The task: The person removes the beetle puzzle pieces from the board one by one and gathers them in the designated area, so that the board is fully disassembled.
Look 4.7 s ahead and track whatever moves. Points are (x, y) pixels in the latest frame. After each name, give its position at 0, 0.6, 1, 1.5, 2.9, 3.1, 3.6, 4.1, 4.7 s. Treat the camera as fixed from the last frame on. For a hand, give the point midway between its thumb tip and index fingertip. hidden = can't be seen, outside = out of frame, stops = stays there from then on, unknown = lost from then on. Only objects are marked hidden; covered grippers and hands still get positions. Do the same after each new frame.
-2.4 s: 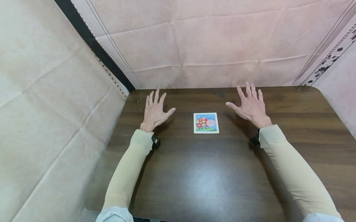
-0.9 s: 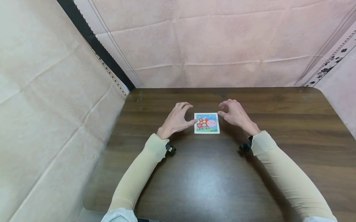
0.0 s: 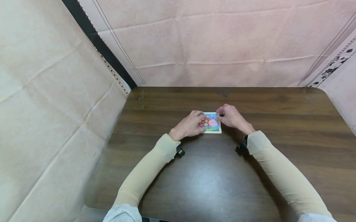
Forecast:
blue sky corner puzzle piece: (215, 117) (214, 116) (214, 116) (214, 115) (215, 115) (217, 114) (226, 114) (236, 114) (243, 114)
right hand: (215, 116) (214, 117) (214, 116) (214, 116) (215, 116) (218, 116) (227, 115) (237, 115) (244, 115)

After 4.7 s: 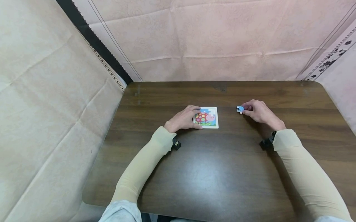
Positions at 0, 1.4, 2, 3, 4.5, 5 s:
right hand: (241, 110) (244, 111) (240, 109) (213, 117) stops

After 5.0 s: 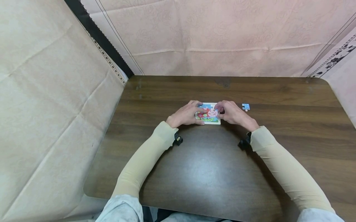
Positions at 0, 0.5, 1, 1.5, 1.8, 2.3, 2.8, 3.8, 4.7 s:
pink beetle face puzzle piece: (214, 113) (214, 112) (214, 112) (214, 112) (217, 112) (225, 113) (235, 114) (245, 116) (247, 117)
right hand: (215, 113) (214, 113) (214, 113) (216, 113) (219, 113) (227, 114) (235, 116) (247, 118) (248, 118)

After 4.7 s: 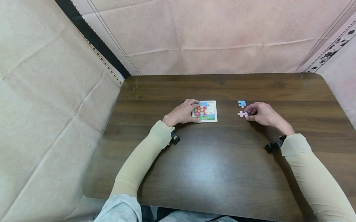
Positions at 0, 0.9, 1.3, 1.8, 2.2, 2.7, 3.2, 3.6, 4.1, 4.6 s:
right hand: (244, 115) (243, 113) (234, 114) (221, 115) (215, 115) (212, 117) stops

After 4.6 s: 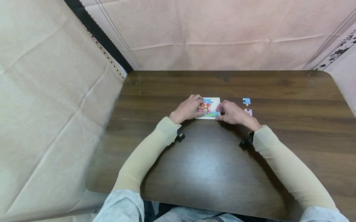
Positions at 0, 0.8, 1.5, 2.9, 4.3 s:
blue and green corner puzzle piece: (215, 114) (215, 114) (222, 114) (245, 122) (249, 124)
right hand: (215, 115) (215, 115) (223, 116) (245, 124) (250, 125)

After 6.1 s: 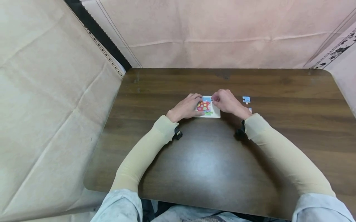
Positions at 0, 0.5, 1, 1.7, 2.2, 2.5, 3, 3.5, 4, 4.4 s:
blue sky edge puzzle piece with tabs: (207, 100) (207, 100) (206, 100) (206, 99) (206, 99) (206, 98) (209, 98) (219, 97) (228, 97) (232, 98)
right hand: (211, 101) (210, 100) (210, 101) (209, 99) (208, 100) (208, 100) (211, 99) (220, 98) (229, 99) (234, 100)

